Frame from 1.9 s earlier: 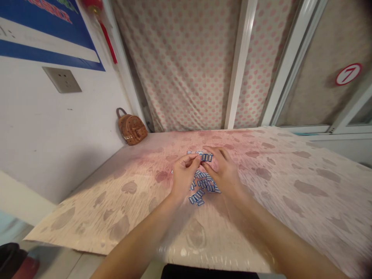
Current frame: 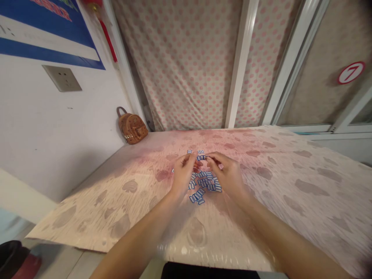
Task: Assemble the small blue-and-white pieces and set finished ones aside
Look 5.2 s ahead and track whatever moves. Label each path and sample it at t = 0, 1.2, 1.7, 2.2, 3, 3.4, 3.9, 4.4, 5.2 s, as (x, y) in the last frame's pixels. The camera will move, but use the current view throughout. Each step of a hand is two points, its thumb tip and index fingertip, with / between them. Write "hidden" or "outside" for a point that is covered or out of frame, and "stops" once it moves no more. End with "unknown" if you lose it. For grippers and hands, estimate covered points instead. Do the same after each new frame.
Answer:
blue-and-white striped piece: (202, 158) (209, 158) (206, 158) (206, 157) (207, 157) (211, 152) stops
left hand: (196, 152)/(200, 162) (207, 158)/(207, 162) (204, 157)/(203, 161) (207, 160)/(200, 155) (200, 156)/(199, 146) (189, 174)/(185, 171) (202, 174)/(198, 172) (202, 173)/(200, 172) (202, 179)/(199, 176)
right hand: (209, 159)/(204, 159) (212, 153)/(212, 161) (209, 158)/(211, 161) (211, 158)/(212, 161) (210, 157)/(211, 160) (216, 153)/(216, 156) (216, 152)/(217, 155) stops

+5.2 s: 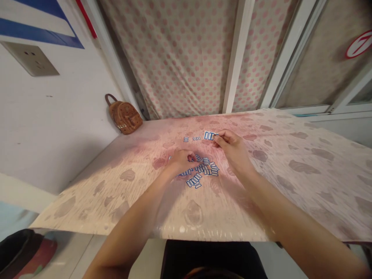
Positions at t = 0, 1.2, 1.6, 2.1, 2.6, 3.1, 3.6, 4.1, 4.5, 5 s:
blue-and-white striped piece: (209, 136) (208, 137) (200, 145) (200, 145) (200, 146) (200, 145) (201, 146) (200, 145) (200, 145) (200, 141)
blue-and-white striped piece: (198, 158) (198, 147) (195, 142) (197, 144) (198, 145) (198, 145) (198, 146) (197, 146) (198, 145) (198, 141)
left hand: (198, 164)/(196, 162) (195, 149)/(192, 151) (196, 144)/(195, 144) (194, 144)/(197, 145) (196, 146)/(200, 145) (198, 147)/(201, 147) (199, 146)/(201, 146) (196, 146)/(199, 146) (198, 146)/(199, 146) (195, 143)/(198, 143)
right hand: (214, 136)/(215, 139) (213, 138)/(213, 140) (205, 143)/(205, 146) (205, 145)/(204, 147) (206, 145)/(203, 147) (206, 145)/(203, 146) (205, 145)/(203, 147) (204, 145)/(202, 145) stops

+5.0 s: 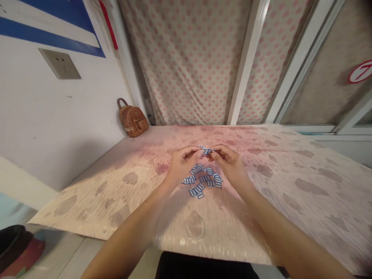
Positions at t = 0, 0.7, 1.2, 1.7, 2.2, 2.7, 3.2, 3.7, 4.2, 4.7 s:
blue-and-white striped piece: (207, 151) (210, 156) (209, 156) (209, 157) (214, 158) (216, 159) (213, 158) (212, 153) (208, 152) (206, 152)
left hand: (201, 152)/(204, 152) (208, 158)/(208, 155) (206, 156)/(204, 159) (205, 156)/(203, 161) (217, 168)/(217, 152) (218, 168)/(218, 153) (215, 167)/(216, 153) (209, 158)/(209, 153) (204, 152)/(204, 151) (203, 151)/(201, 153)
right hand: (210, 153)/(208, 153) (211, 157)/(210, 157) (211, 159)/(210, 158) (211, 159)/(210, 159) (214, 161)/(210, 159) (215, 162)/(209, 160) (213, 161)/(209, 159) (214, 158)/(211, 155) (209, 155)/(210, 157) (210, 157)/(206, 148)

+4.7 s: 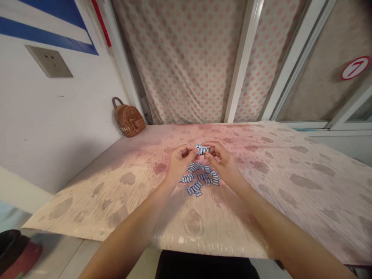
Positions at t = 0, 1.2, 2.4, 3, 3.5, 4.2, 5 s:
right hand: (207, 154)/(203, 146) (208, 154)/(204, 148) (207, 154)/(206, 153) (205, 151)/(208, 154) (209, 149)/(215, 157) stops

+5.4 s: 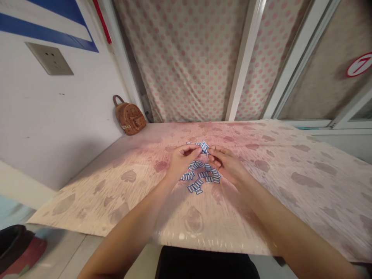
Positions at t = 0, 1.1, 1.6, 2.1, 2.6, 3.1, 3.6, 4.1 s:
left hand: (202, 150)/(202, 149) (202, 150)/(200, 151) (198, 155)/(198, 155) (192, 152)/(193, 153) (200, 152)/(200, 153) (201, 156)/(204, 149) (201, 152)/(206, 149) (206, 153)/(205, 154)
right hand: (208, 150)/(213, 156) (207, 150)/(211, 156) (204, 156)/(199, 148) (207, 154)/(207, 156) (209, 151)/(211, 152) (209, 154)/(209, 156) (209, 154)/(210, 156) (207, 154)/(209, 153)

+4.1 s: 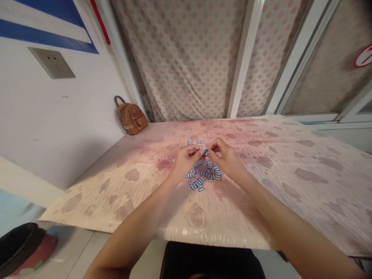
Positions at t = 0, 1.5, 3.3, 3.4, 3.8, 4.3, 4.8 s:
blue-and-white striped piece: (205, 152) (205, 148) (202, 142) (204, 144) (215, 150) stops
left hand: (207, 150)/(206, 152) (203, 149)/(202, 150) (203, 142)/(197, 142) unknown
right hand: (209, 151)/(210, 151) (209, 149)/(210, 153) (237, 140)/(235, 142) (240, 143)/(238, 142) (214, 155)/(212, 143) (214, 153)/(209, 148) (219, 149)/(220, 156)

